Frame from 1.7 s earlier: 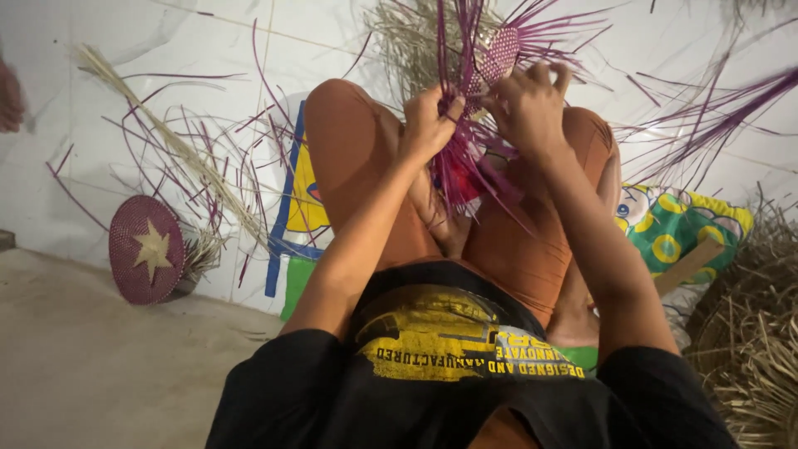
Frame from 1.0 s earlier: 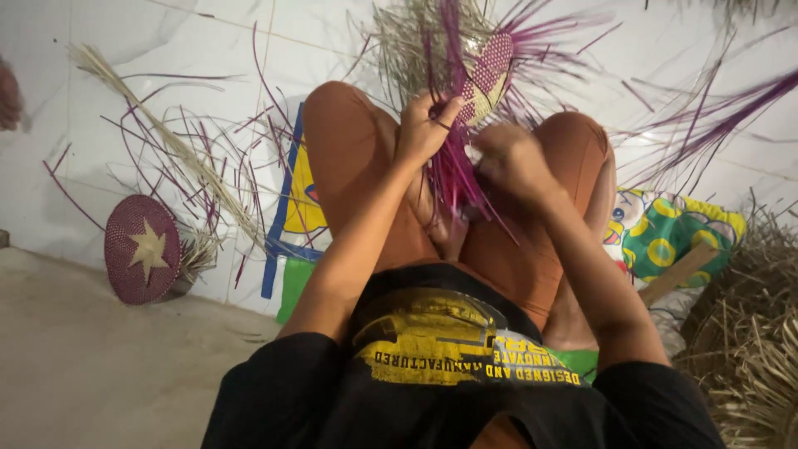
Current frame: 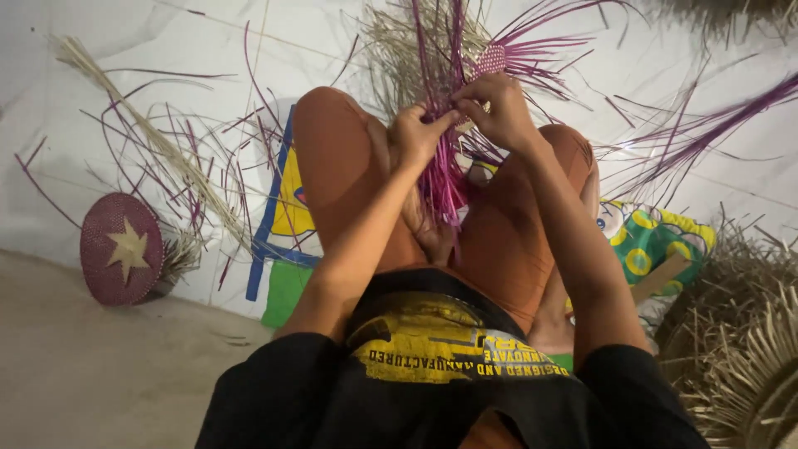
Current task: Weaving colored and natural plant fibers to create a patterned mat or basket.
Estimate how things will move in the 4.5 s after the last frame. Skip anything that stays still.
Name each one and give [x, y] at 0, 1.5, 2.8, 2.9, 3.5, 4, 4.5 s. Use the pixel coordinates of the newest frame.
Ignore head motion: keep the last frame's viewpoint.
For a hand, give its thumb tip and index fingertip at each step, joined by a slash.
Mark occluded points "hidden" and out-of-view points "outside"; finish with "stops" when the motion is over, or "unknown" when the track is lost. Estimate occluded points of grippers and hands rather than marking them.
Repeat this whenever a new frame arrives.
partly woven purple straw piece with loose strands: [471, 82] [477, 100] [478, 93] [477, 91] [477, 89] [471, 88] [469, 90]
thin pale straw strip: hidden hidden [442, 119] [442, 118] [440, 116] [422, 123] [422, 128]
left hand: [455, 117]/[442, 120] [465, 129]/[460, 124] [436, 120]/[433, 122] [437, 120]/[437, 122] [439, 118]/[440, 117] [442, 117]/[443, 118] [447, 117]/[446, 116]
right hand: [462, 106]/[458, 101] [381, 181]/[377, 178] [489, 114]/[481, 116] [491, 112]/[481, 117] [483, 114]/[480, 108] [448, 116]/[453, 108] [448, 105]/[456, 113]

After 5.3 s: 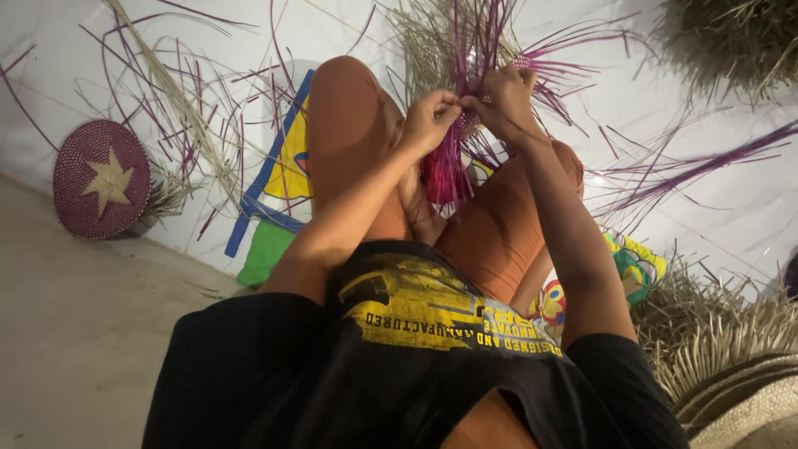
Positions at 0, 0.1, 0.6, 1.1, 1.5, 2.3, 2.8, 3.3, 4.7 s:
left hand: [458, 111]/[460, 107] [455, 111]/[457, 106] [460, 115]/[461, 114] [454, 108]/[456, 112] [452, 114]/[451, 115] [451, 109]/[446, 109] [457, 117]/[449, 123] stops
right hand: [459, 102]/[467, 99] [460, 105]/[470, 101] [468, 92]/[471, 98] [465, 116]/[462, 114] [458, 104]/[464, 100] [460, 120]/[461, 118] [469, 100]/[467, 107] [457, 105]/[462, 94] [501, 113]/[495, 119]

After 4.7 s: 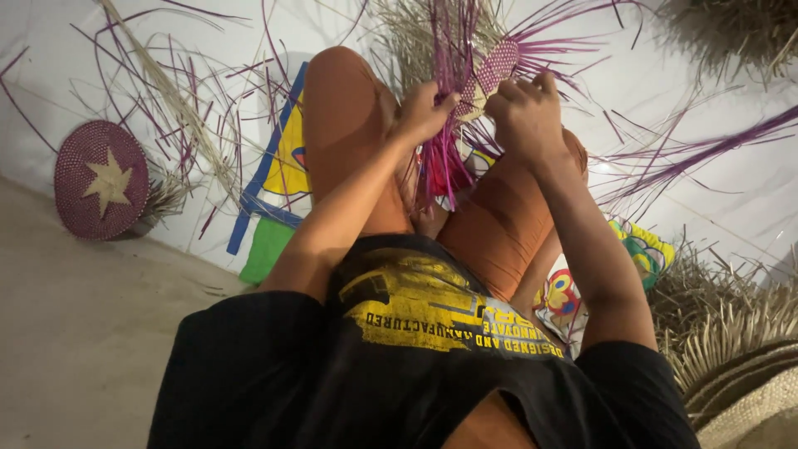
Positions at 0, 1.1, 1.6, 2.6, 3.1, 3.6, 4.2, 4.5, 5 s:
thin pale straw strip: hidden hidden hidden hidden [412, 84] [415, 107] [424, 96] [425, 110] [419, 118]
left hand: [456, 96]/[448, 108] [453, 96]/[449, 99] [460, 102]/[455, 104] [468, 97]/[457, 101] [457, 94]/[456, 96] [444, 105]/[445, 96] [444, 95]/[446, 91] [451, 92]/[449, 88] [446, 86]/[447, 82]
right hand: [503, 101]/[496, 108] [460, 84]/[460, 76] [468, 112]/[465, 109] [473, 93]/[474, 91] [461, 106]/[464, 96] [472, 109]/[466, 111] [477, 110]/[482, 88] [470, 54]/[491, 58] [472, 74]/[474, 78]

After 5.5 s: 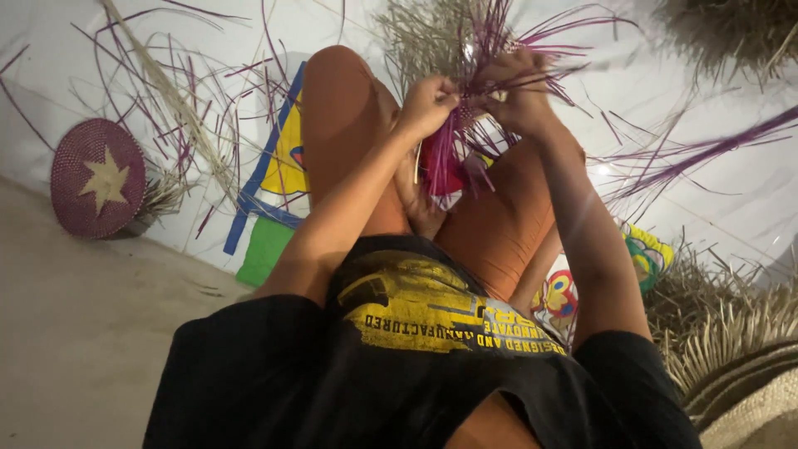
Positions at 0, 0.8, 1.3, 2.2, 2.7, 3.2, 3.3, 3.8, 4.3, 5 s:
thin pale straw strip: [423, 125] [415, 107] [414, 109] hidden hidden hidden hidden hidden hidden hidden
right hand: [471, 101]/[478, 92] [464, 85]/[471, 82] [463, 88]/[468, 82] [459, 101]/[462, 97] [464, 103]/[467, 100] [461, 91]/[473, 88] [463, 92]/[469, 89] [465, 96]/[469, 94] [467, 110]/[464, 108] [464, 88]/[471, 83]

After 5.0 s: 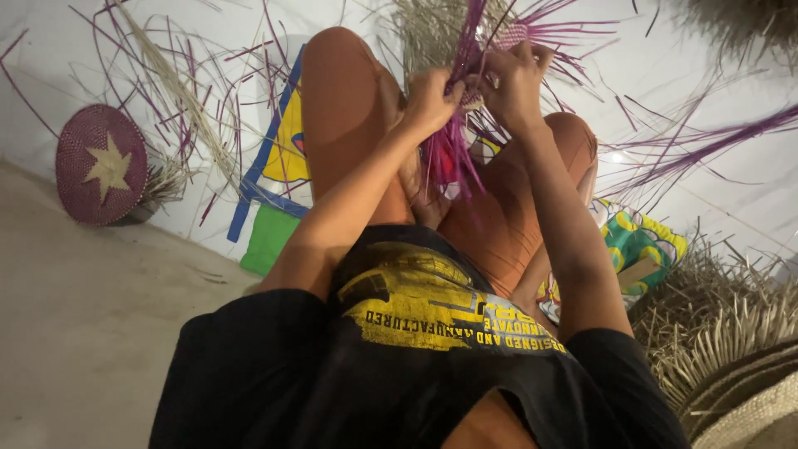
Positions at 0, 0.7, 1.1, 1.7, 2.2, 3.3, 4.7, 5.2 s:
left hand: [458, 89]/[460, 87] [462, 89]/[462, 90] [465, 93]/[467, 91] [471, 79]/[461, 94] [465, 87]/[461, 83] [472, 89]/[467, 81] [441, 83]/[442, 86] [439, 81]/[440, 79]
right hand: [468, 76]/[475, 72] [475, 75]/[477, 73] [470, 74]/[478, 75] [476, 123]/[463, 115] [478, 87]/[477, 83] [466, 81]/[462, 75] [475, 107]/[464, 77] [452, 86]/[457, 63]

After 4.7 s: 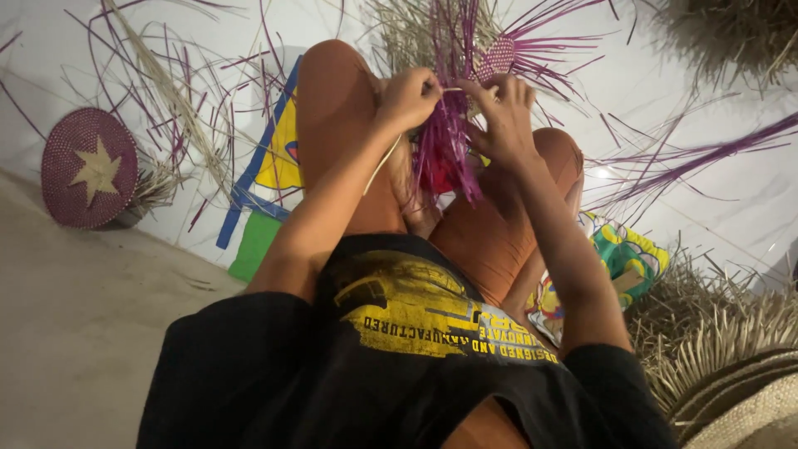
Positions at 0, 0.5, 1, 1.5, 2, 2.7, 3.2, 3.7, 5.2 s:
thin pale straw strip: [409, 122] [410, 129] [406, 132] [406, 115] [407, 130] [389, 109] [391, 107] stops
right hand: [472, 115]/[462, 86] [450, 95]/[455, 73] [446, 96]/[456, 89] [441, 93]/[456, 94] [454, 101]/[452, 97] [453, 90]/[458, 85] [449, 102]/[450, 93] [447, 98]/[456, 91] [452, 96]/[455, 91]

